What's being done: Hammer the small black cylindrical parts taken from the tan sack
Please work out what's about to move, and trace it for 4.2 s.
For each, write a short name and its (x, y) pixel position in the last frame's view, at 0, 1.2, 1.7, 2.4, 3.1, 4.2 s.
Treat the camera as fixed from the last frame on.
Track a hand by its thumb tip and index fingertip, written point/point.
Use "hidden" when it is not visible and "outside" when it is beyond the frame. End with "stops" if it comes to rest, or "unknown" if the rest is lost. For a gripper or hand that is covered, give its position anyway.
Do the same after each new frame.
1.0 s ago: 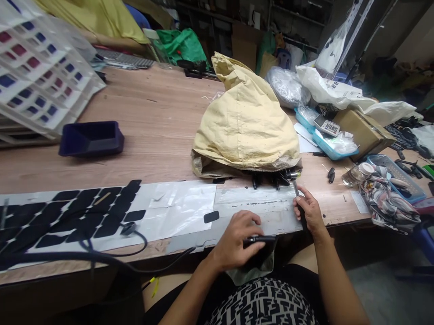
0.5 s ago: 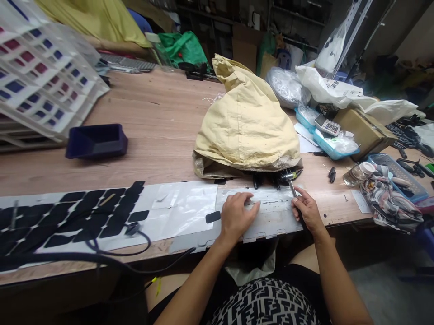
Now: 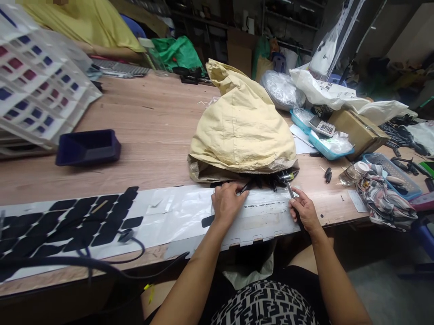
small hammer with yellow-tipped head: (292, 194) (269, 209) (268, 210) (268, 207) (290, 195) (285, 196)
small black cylindrical part: (244, 188) (252, 205) (250, 205) (252, 204) (260, 217) hidden
left hand: (246, 191)/(243, 191) (250, 207)/(250, 202) (251, 207)/(250, 202) (250, 206)/(251, 201) (257, 221)/(257, 219) (239, 186)/(236, 188)
right hand: (290, 199)/(290, 188) (275, 215)/(266, 204) (273, 216)/(263, 206) (277, 214)/(266, 202) (289, 199)/(287, 189) (285, 203)/(283, 191)

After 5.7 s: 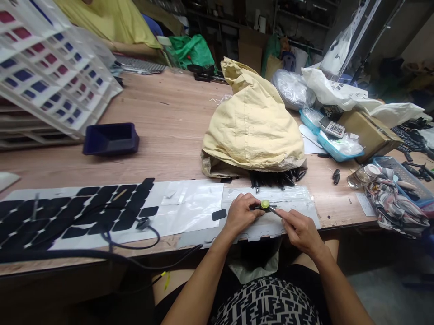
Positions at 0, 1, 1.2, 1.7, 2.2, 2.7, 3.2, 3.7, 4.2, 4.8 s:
small hammer with yellow-tipped head: (276, 212) (298, 195) (296, 195) (295, 194) (296, 195) (283, 204) (271, 210) (279, 207) (298, 195) (295, 195)
small black cylindrical part: (260, 207) (268, 240) hidden hidden hidden hidden hidden hidden hidden hidden
small black cylindrical part: (252, 179) (252, 179) (252, 179) (251, 179) (257, 202) (259, 205) (256, 205) (258, 205) (262, 237) hidden
left hand: (262, 210)/(262, 207) (268, 241)/(267, 237) (266, 257)/(268, 248) (254, 176)/(248, 183) (259, 204)/(256, 201) (259, 208)/(260, 204) (259, 208)/(260, 205) (259, 208)/(260, 205) (266, 239)/(265, 234) (263, 193)/(253, 194)
right hand: (287, 220)/(275, 209) (297, 199)/(296, 189) (294, 201)/(294, 189) (294, 201)/(294, 189) (294, 202)/(294, 189) (288, 212)/(282, 200) (284, 218)/(271, 208) (289, 216)/(279, 205) (296, 199)/(296, 188) (293, 201)/(293, 189)

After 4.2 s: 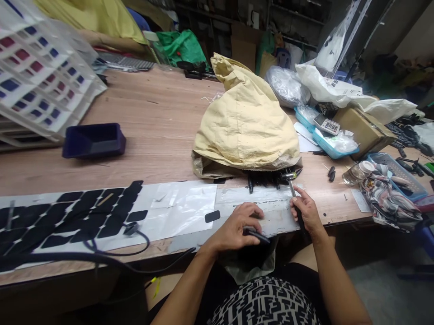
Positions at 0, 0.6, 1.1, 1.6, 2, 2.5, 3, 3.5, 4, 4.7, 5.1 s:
small hammer with yellow-tipped head: (294, 193) (291, 193) (291, 194) (288, 195) (273, 204) (272, 204) (277, 203) (292, 195) stops
small black cylindrical part: (250, 184) (250, 184) (246, 189) (257, 202) (256, 201) (256, 201) (258, 201) (258, 202) hidden hidden hidden
small black cylindrical part: hidden hidden hidden hidden hidden hidden hidden hidden hidden (253, 176) (255, 185)
left hand: (262, 239)/(261, 234) (259, 193)/(249, 193) (248, 193)/(246, 193) (256, 205)/(256, 202) (256, 204)/(258, 199) (256, 203)/(258, 198) (255, 203)/(259, 200) (256, 203)/(258, 201) (262, 247)/(266, 245) (257, 177)/(254, 182) (247, 185)/(245, 186)
right hand: (292, 198)/(292, 186) (289, 200)/(289, 188) (289, 200)/(289, 187) (287, 203)/(285, 189) (281, 213)/(272, 202) (280, 213)/(271, 202) (285, 213)/(275, 201) (293, 199)/(290, 189) stops

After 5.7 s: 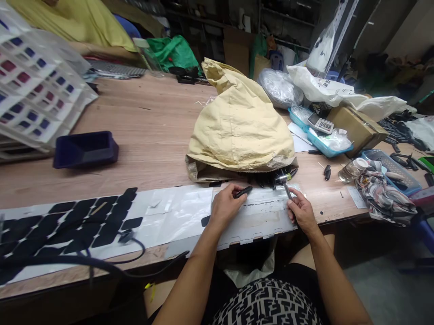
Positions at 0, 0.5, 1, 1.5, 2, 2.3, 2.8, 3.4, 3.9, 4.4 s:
small hammer with yellow-tipped head: (288, 192) (281, 198) (264, 209) (270, 209) (292, 192) (290, 192) (289, 190) (289, 191) (285, 193) (269, 208)
small black cylindrical part: (243, 191) (252, 204) (249, 206) (249, 206) (253, 213) (262, 249) hidden hidden hidden hidden
small black cylindrical part: hidden (248, 181) (248, 181) (248, 181) (248, 181) (248, 181) (245, 185) (248, 201) (251, 207) (251, 207)
left hand: (246, 195)/(244, 192) (250, 206)/(252, 201) (250, 207)/(252, 202) (250, 207)/(252, 202) (253, 216)/(254, 212) (259, 251)/(263, 248) (252, 185)/(246, 186) (248, 204)/(248, 200) (250, 209)/(251, 204) (250, 210)/(252, 204)
right hand: (287, 201)/(287, 189) (284, 207)/(280, 194) (275, 217)/(263, 206) (281, 216)/(270, 206) (290, 195)/(288, 186) (288, 197)/(288, 186) (288, 197)/(287, 186) (288, 198)/(287, 187) (286, 201)/(284, 190) (277, 216)/(267, 205)

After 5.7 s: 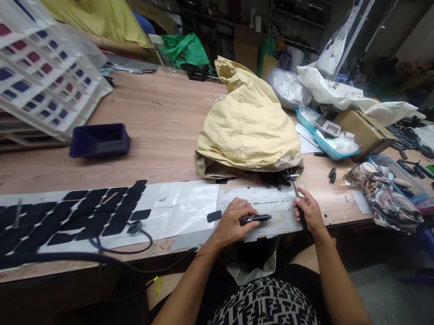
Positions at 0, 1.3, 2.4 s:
small hammer with yellow-tipped head: (297, 194) (294, 192) (275, 209)
small black cylindrical part: hidden (265, 181) (259, 207)
left hand: (258, 222)/(258, 218) (266, 184)/(261, 189) (256, 210)/(258, 205)
right hand: (295, 197)/(295, 187) (292, 201)/(292, 188) (283, 218)/(273, 206)

